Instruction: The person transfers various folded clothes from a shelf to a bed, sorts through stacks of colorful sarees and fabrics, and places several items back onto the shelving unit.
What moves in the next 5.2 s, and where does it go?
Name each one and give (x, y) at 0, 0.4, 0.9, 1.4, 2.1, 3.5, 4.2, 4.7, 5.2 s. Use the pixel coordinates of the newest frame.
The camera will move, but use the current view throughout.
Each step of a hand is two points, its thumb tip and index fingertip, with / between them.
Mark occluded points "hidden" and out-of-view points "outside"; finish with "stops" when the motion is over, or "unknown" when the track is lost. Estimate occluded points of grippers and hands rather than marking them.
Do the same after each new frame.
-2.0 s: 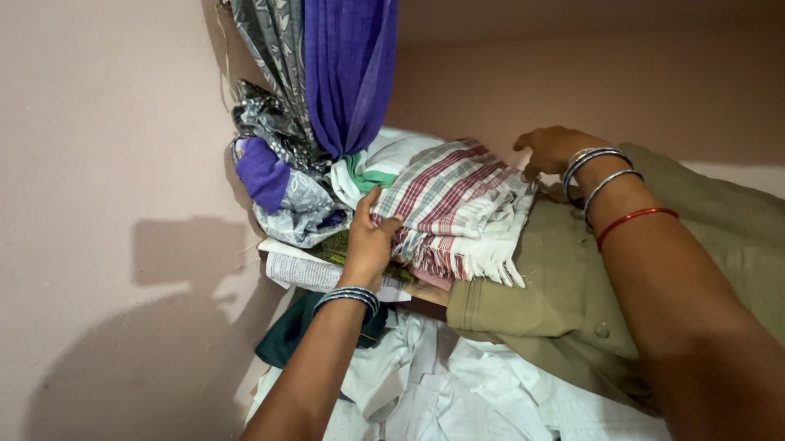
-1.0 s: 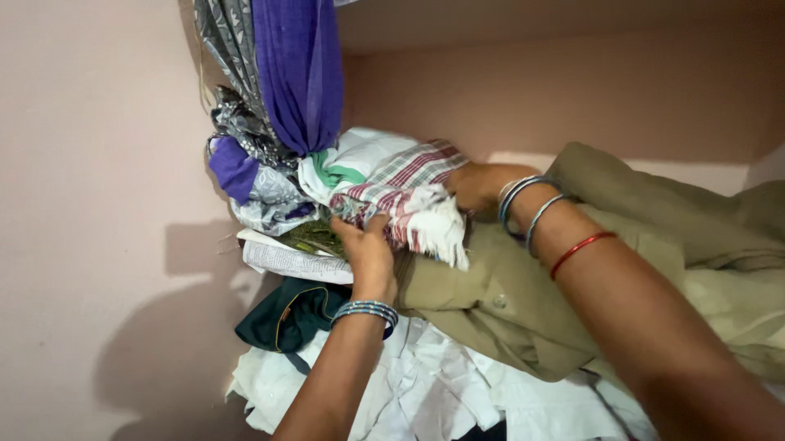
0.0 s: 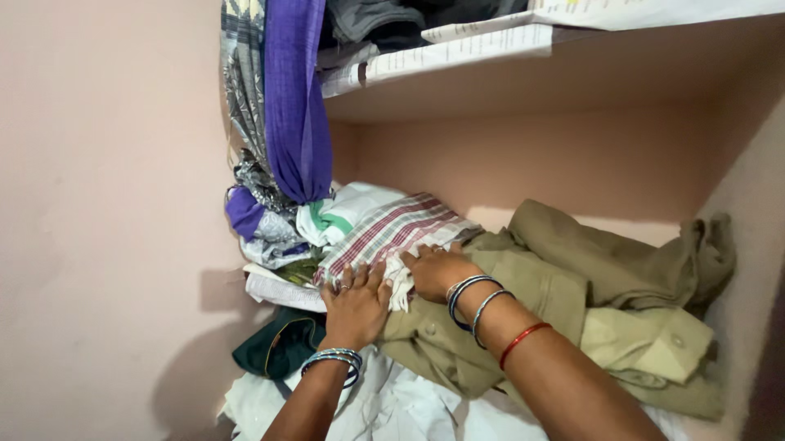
white and maroon striped fringed towel: (395, 238) (394, 236) (444, 270) (444, 270) hidden hidden hidden hidden hidden
left hand: (387, 285)/(379, 262) (408, 320)/(382, 269) outside unknown
right hand: (420, 280)/(405, 255) (421, 304)/(404, 249) outside unknown

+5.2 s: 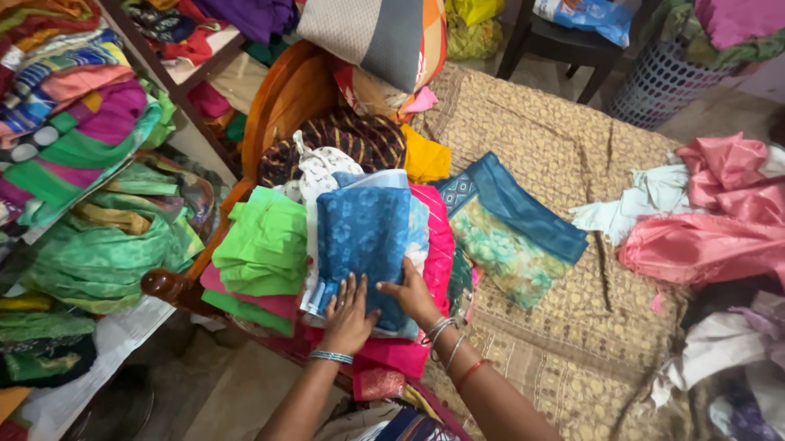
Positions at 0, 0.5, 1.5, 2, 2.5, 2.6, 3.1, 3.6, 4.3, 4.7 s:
folded blue patterned cloth with white border: (364, 250) (401, 255) (505, 297) (495, 305) stops
light blue floral saree: (418, 235) (418, 235) (418, 235) (418, 235) (359, 254) (360, 255) (361, 252) (391, 198) (376, 281) (377, 282)
left hand: (379, 312)/(362, 274) (373, 291)/(346, 262) (439, 320)/(429, 300) (415, 313)/(403, 273) (366, 303)/(343, 271) (367, 305)/(344, 273) (364, 301)/(349, 274) (380, 283)/(370, 244) (365, 317)/(365, 315) (371, 313)/(369, 307)
right hand: (378, 285)/(388, 255) (436, 282)/(436, 254) (537, 308)/(541, 286) (448, 304)/(454, 282) (385, 282)/(396, 258) (382, 282)/(390, 263) (381, 286)/(388, 257) (409, 262)/(434, 209) (388, 343)/(375, 325) (405, 298)/(424, 243)

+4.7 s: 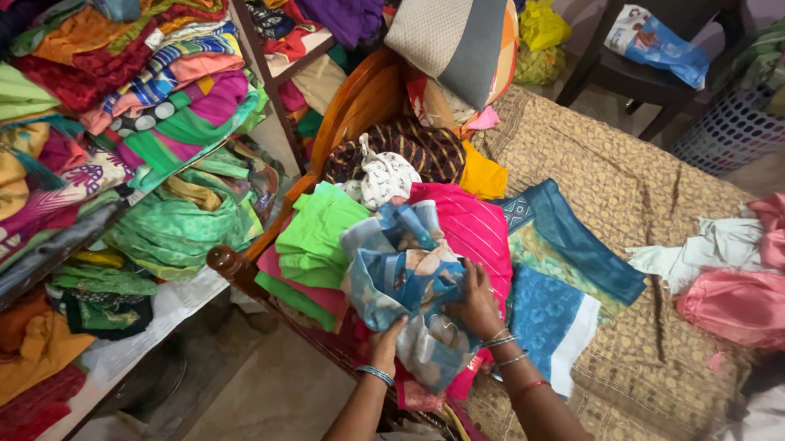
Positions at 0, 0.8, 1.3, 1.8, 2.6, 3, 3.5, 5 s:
light blue floral saree: (411, 288) (418, 271) (409, 279) (368, 292) (245, 315) (209, 301) (90, 329) outside
left hand: (405, 317)/(402, 312) (398, 294)/(392, 275) (361, 295)/(374, 293) (332, 321)/(334, 309) (220, 373)/(180, 338) (32, 433)/(93, 354) (122, 376)/(88, 364) outside
right hand: (442, 308)/(468, 255) (468, 288)/(493, 258) (467, 278)/(448, 270) (436, 292)/(413, 287) (308, 332)/(293, 286) (280, 307)/(274, 284) (152, 373)/(139, 350) (99, 370)/(69, 333)

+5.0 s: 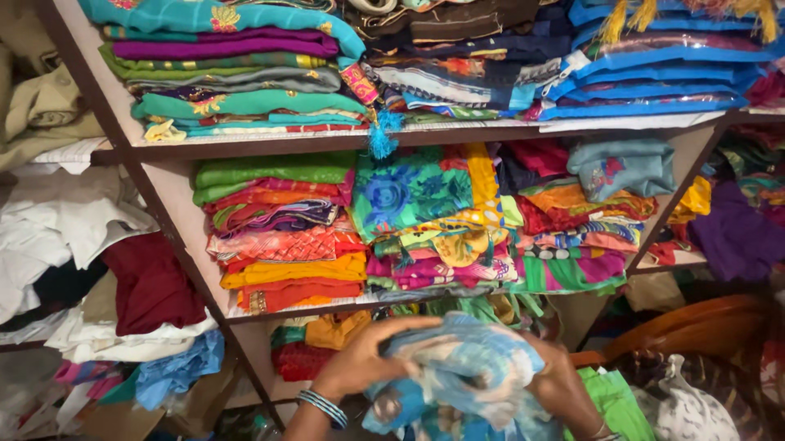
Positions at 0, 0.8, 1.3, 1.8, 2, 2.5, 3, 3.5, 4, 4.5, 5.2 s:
light blue floral saree: (464, 374) (549, 225) (511, 207) (512, 203) (507, 205) (516, 208) (535, 207) (512, 188) (510, 176) (498, 159) (514, 155)
left hand: (414, 372)/(433, 322) (520, 278)/(482, 216) (514, 235)/(497, 189) (516, 231)/(516, 189) (510, 232)/(511, 190) (531, 238)/(483, 199) (521, 180)/(500, 153) (517, 234)/(497, 185) (524, 184)/(520, 144) (496, 138)/(486, 130) (488, 134)/(478, 124)
right hand: (501, 370)/(496, 333) (576, 226)/(579, 210) (547, 177)/(549, 176) (539, 183)/(564, 157) (507, 193)/(520, 160) (511, 172)/(521, 147) (543, 206)/(564, 166) (516, 205)/(546, 174) (517, 193)/(529, 167) (508, 151)/(512, 131) (518, 209)/(514, 172)

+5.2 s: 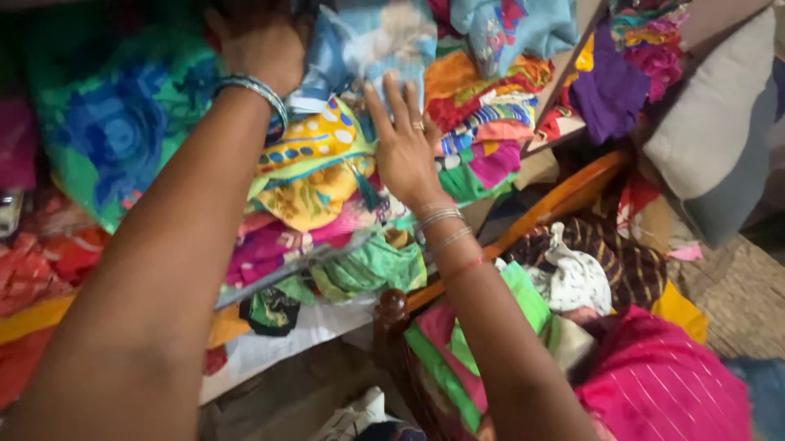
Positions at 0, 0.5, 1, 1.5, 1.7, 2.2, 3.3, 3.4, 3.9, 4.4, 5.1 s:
light blue floral saree: (365, 51) (383, 89) stops
bright pink saree with gold border: (662, 380) (662, 380) (662, 380) (662, 439) outside outside outside outside outside outside outside
left hand: (309, 17)/outside (451, 326)/(467, 281) (549, 439)/(572, 396) outside/(598, 419) outside/(594, 424) outside/(599, 428) (567, 434)/(555, 392) (556, 421)/(540, 382) (480, 405)/(477, 396) (431, 399)/(490, 405) outside/(495, 440)
right hand: (390, 144)/(369, 85) (467, 310)/(484, 262) (567, 412)/(590, 379) outside outside outside outside outside outside outside outside

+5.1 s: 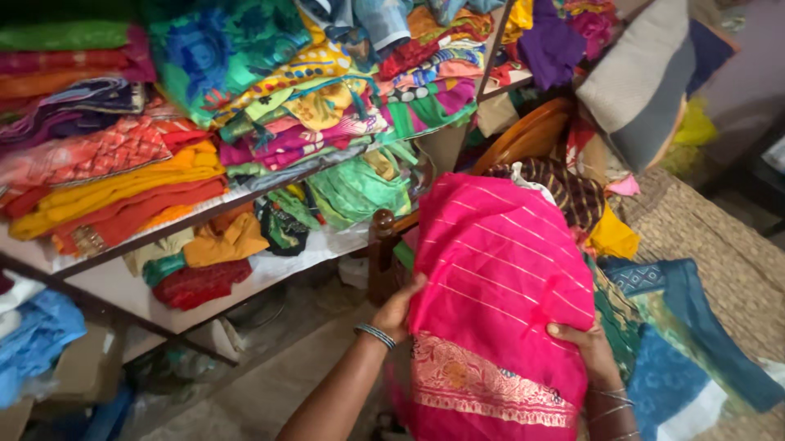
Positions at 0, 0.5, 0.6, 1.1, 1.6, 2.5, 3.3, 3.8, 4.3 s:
bright pink saree with gold border: (500, 306) (442, 321) (432, 329) (382, 336) (313, 310) (219, 237) (220, 249) (212, 258) (212, 258)
left hand: (418, 273)/(446, 275) (402, 333)/(404, 327) (393, 343)/(395, 334) (335, 368)/(333, 347) (277, 342)/(270, 326) (200, 230)/(158, 224) (217, 264)/(192, 246) (356, 342)/(341, 316) (510, 358)/(519, 320)
right hand: (551, 326)/(552, 306) (493, 341)/(506, 323) (481, 350)/(477, 329) (422, 349)/(426, 324) (342, 327)/(349, 289) (234, 207)/(237, 177) (263, 275)/(263, 240) (353, 323)/(354, 282) (512, 350)/(528, 320)

